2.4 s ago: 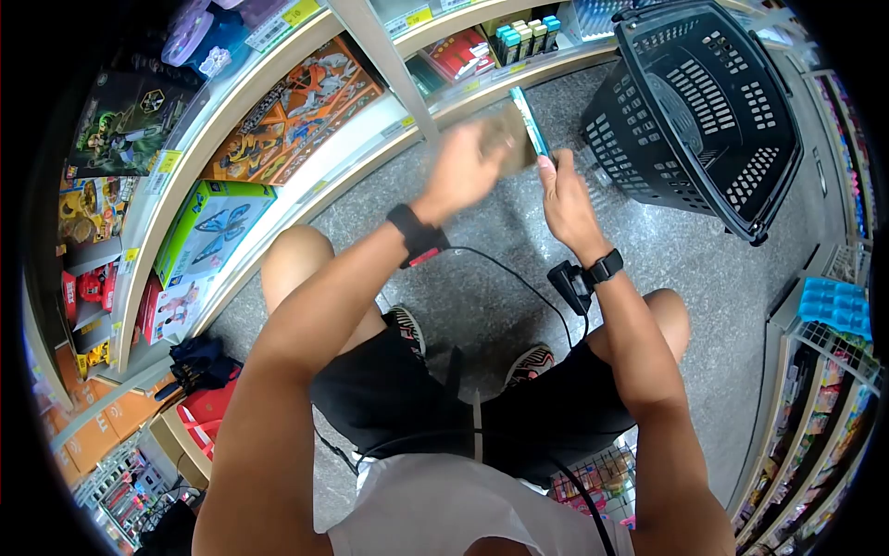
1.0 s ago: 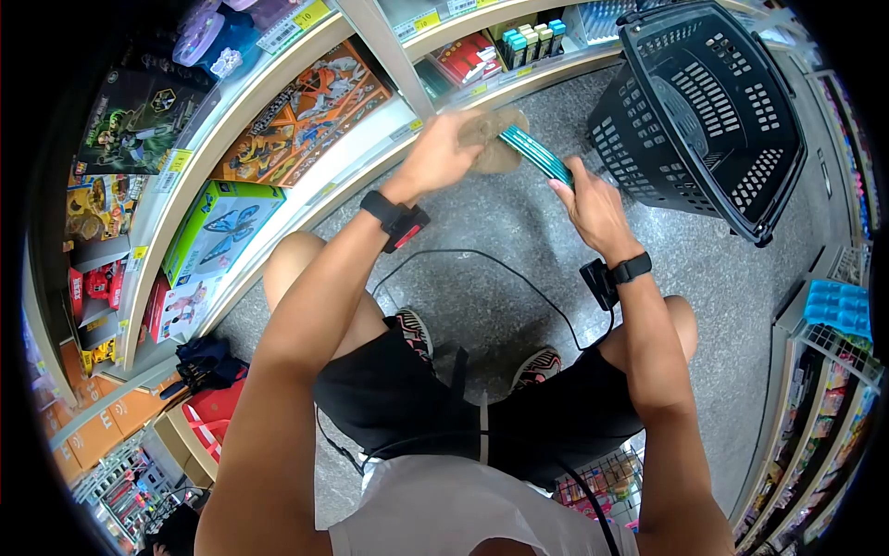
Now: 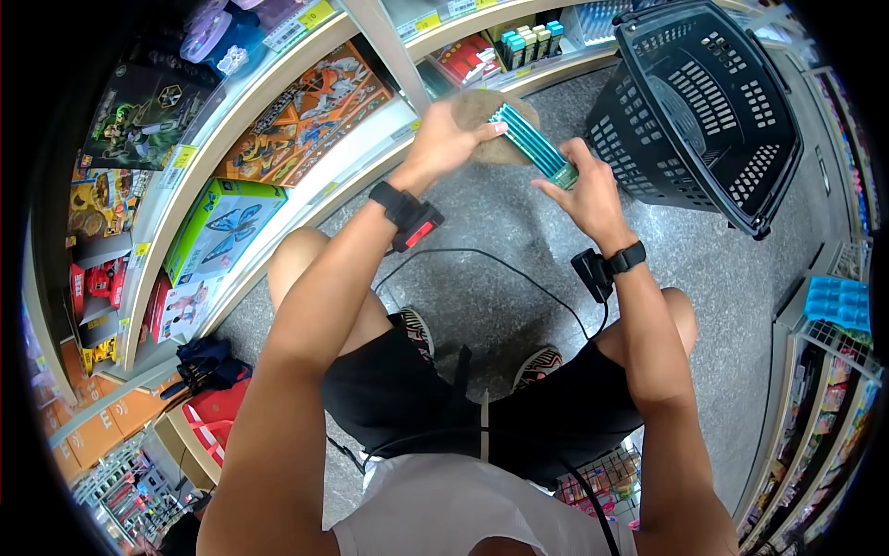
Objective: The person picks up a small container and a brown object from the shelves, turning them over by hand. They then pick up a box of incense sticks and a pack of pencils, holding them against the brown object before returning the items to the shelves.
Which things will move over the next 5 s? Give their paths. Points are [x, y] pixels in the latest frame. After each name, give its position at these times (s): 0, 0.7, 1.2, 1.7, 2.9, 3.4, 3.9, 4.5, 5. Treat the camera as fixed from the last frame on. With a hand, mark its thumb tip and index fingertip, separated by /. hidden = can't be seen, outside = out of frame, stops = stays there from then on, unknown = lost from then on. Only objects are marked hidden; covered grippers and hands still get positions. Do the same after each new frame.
brown cloth: [492, 122] [490, 109] [509, 107] [519, 106] [537, 120] [522, 127] [530, 161] [518, 168] [535, 213]
pack of green pencils: [533, 145] [523, 131] [525, 151] [527, 153] [550, 150] [542, 143] [564, 142] [558, 154] [582, 151]
left hand: [502, 125]/[494, 104] [497, 107]/[489, 95] [518, 117]/[506, 91] [527, 122]/[512, 89] [550, 164]/[533, 107] [537, 144]/[519, 120] [520, 175]/[534, 152] [517, 173]/[522, 152] [518, 212]/[543, 193]
right hand: [537, 179]/[562, 154] [543, 157]/[534, 157] [528, 173]/[529, 156] [528, 175]/[527, 155] [536, 164]/[545, 143] [534, 163]/[544, 152] [556, 151]/[558, 150] [548, 150]/[553, 158] [582, 134]/[583, 158]

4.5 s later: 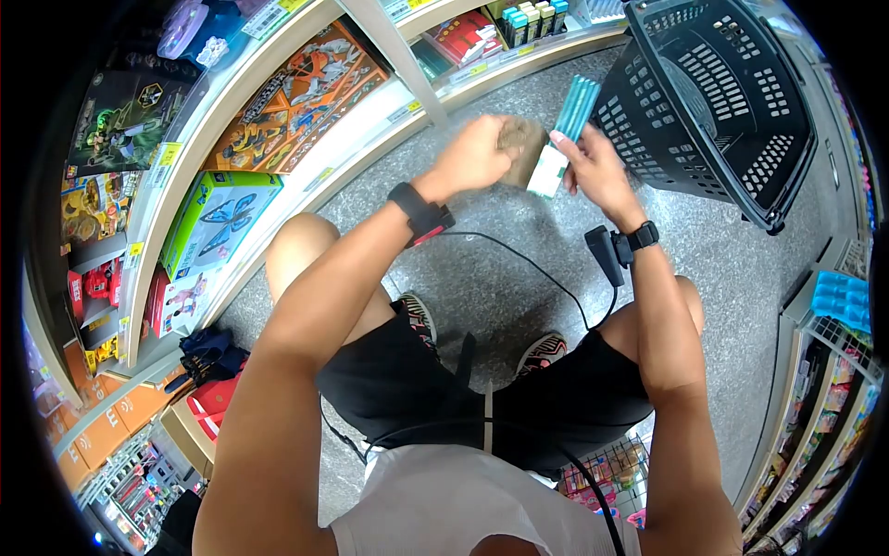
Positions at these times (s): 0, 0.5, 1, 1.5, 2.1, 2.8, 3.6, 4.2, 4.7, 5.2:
brown cloth: [521, 150] [539, 198] [516, 159] [514, 147] [512, 144] [527, 141] [513, 252] hidden hidden hidden
pack of green pencils: [564, 136] [590, 134] [576, 126] [569, 138] [549, 161] [585, 140] [507, 115] [410, 57] [405, 73] [403, 77]
left hand: [519, 156]/[525, 133] [521, 198]/[547, 177] [517, 147]/[517, 147] [519, 138]/[519, 134] [514, 136]/[512, 133] [520, 121]/[529, 113] [490, 250]/[485, 242] [519, 281]/[518, 280] [538, 284]/[532, 277] [535, 284]/[528, 278]
right hand: [554, 131]/[559, 141] [590, 115]/[590, 141] [560, 131]/[564, 128] [555, 134]/[559, 111] [539, 156]/[555, 136] [586, 147]/[590, 140] [522, 142]/[528, 118] [425, 62]/[432, 45] [413, 67]/[422, 58] [401, 81]/[424, 72]

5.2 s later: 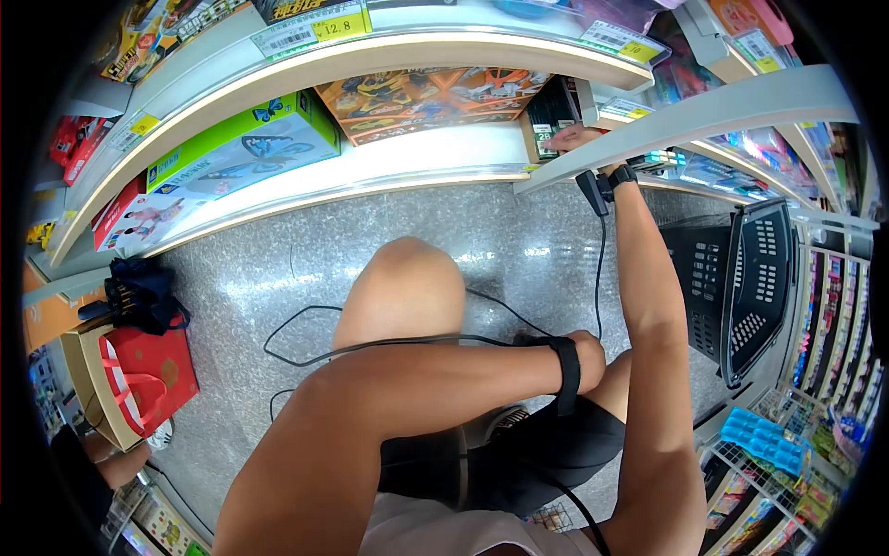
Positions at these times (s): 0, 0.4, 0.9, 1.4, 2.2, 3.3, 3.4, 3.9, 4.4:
brown cloth: hidden hidden hidden hidden hidden [613, 274] [614, 281] [628, 291] [633, 286]
pack of green pencils: hidden hidden hidden hidden hidden [631, 293] [637, 291] [651, 294] [646, 288]
left hand: [578, 382]/[570, 374] [579, 383]/[570, 374] [579, 384]/[569, 373] [584, 384]/[573, 374] [581, 383]/[572, 374] [608, 281]/[615, 273] [612, 279]/[617, 269] [629, 293]/[634, 277] [630, 286]/[638, 269]
right hand: [540, 141]/[556, 143] [540, 143]/[554, 145] [557, 127]/[551, 136] [555, 131]/[549, 134] [564, 122]/[548, 129] [625, 326]/[637, 290] [630, 321]/[645, 288] [639, 320]/[660, 294] [653, 306]/[634, 301]

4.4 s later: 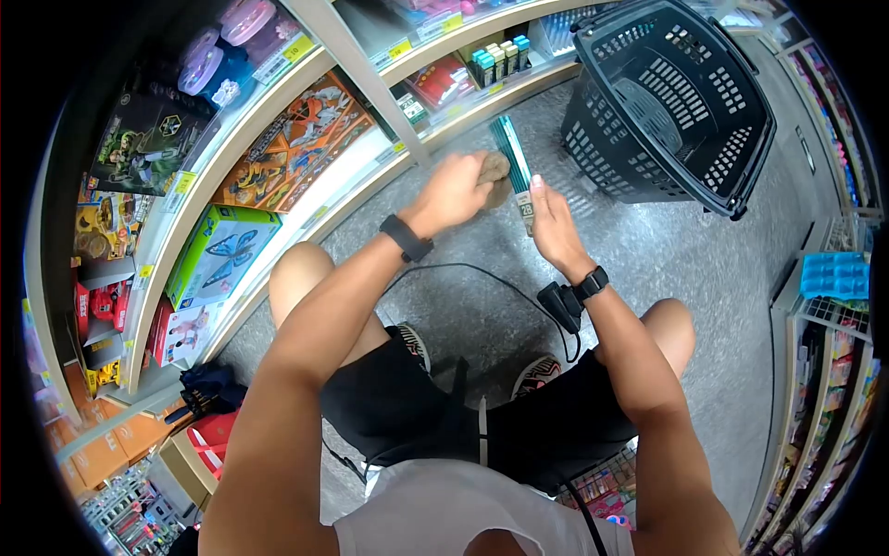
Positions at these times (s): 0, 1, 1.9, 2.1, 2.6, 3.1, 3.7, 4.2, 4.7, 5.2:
brown cloth: [495, 177] [484, 154] [491, 154] [492, 156] [496, 153] [494, 154] [492, 151] [489, 140] [495, 138] [495, 151]
pack of green pencils: [515, 170] [520, 178] [522, 179] [524, 179] [530, 183] [528, 186] [525, 184] [521, 174] [526, 165] [539, 178]
left hand: [486, 179]/[491, 160] [476, 163]/[483, 134] [481, 167]/[492, 131] [485, 168]/[495, 132] [487, 166]/[500, 132] [480, 175]/[493, 132] [485, 167]/[496, 130] [476, 158]/[478, 122] [480, 159]/[491, 119] [484, 165]/[497, 133]
right hand: [527, 180]/[523, 190] [509, 161]/[500, 159] [517, 155]/[506, 161] [518, 155]/[508, 159] [531, 148]/[512, 157] [524, 152]/[508, 158] [517, 156]/[507, 158] [507, 171]/[512, 149] [515, 169]/[521, 149] [523, 167]/[537, 155]

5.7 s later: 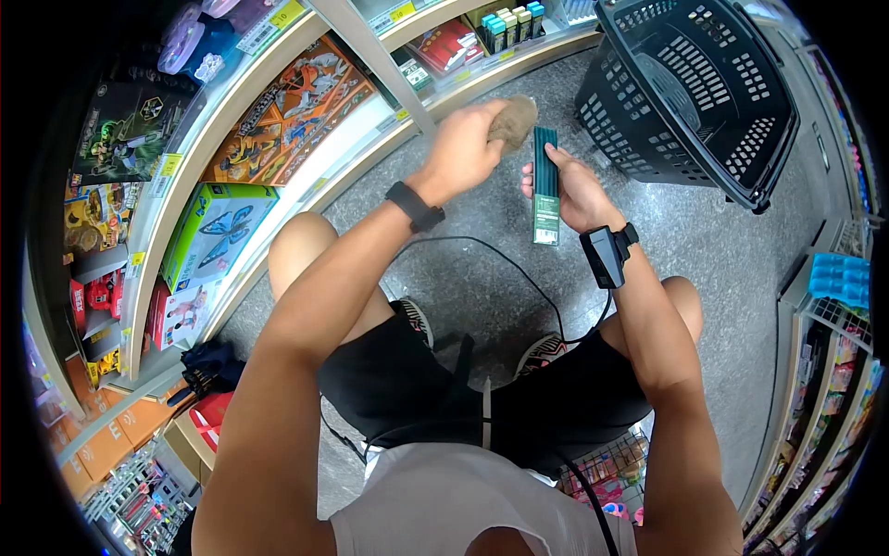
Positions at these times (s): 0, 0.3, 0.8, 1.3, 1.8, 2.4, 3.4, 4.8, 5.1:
brown cloth: [513, 122] [533, 144] [548, 175] [527, 271] [508, 225] [534, 257] [529, 275] stops
pack of green pencils: [546, 185] [549, 206] [565, 189] [567, 151] [483, 134] [391, 60] hidden hidden hidden
left hand: [500, 134]/[511, 104] [517, 171]/[550, 136] [525, 209]/[565, 178] [497, 265]/[515, 256] [484, 223]/[492, 222] [509, 254]/[511, 250] stops
right hand: [549, 140]/[533, 151] [569, 129]/[529, 132] [587, 114]/[544, 133] [608, 93]/[573, 109] [470, 156]/[473, 142] [417, 72]/[417, 57] [418, 58]/[418, 60] outside outside

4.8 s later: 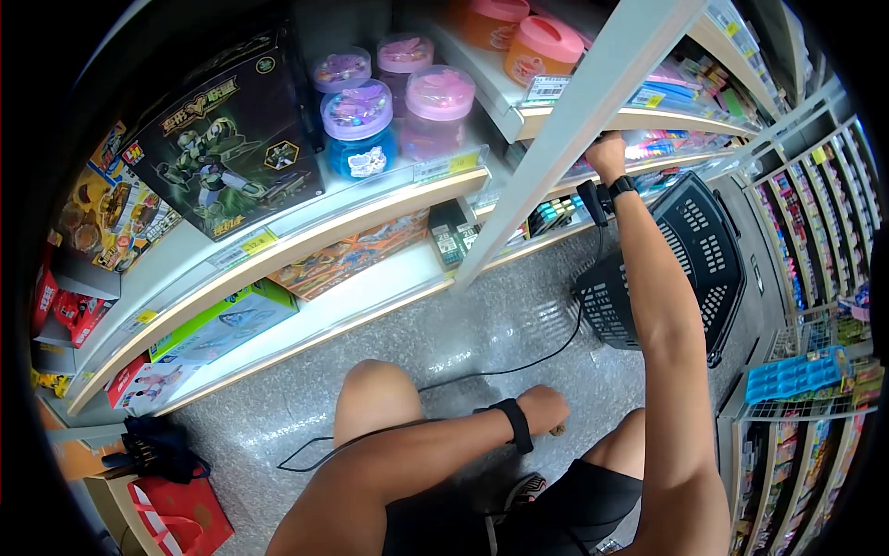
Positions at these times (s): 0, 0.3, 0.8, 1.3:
brown cloth: [558, 428] [557, 427] [550, 420] [532, 391]
small clear container: hidden [597, 138] [611, 150] [647, 61]
left hand: [548, 415]/[548, 415] [548, 416]/[548, 414] [545, 412]/[543, 408] [528, 386]/[531, 385]
right hand: [583, 126]/[589, 117] [584, 128]/[598, 118] [602, 152]/[617, 144] [632, 62]/[650, 37]

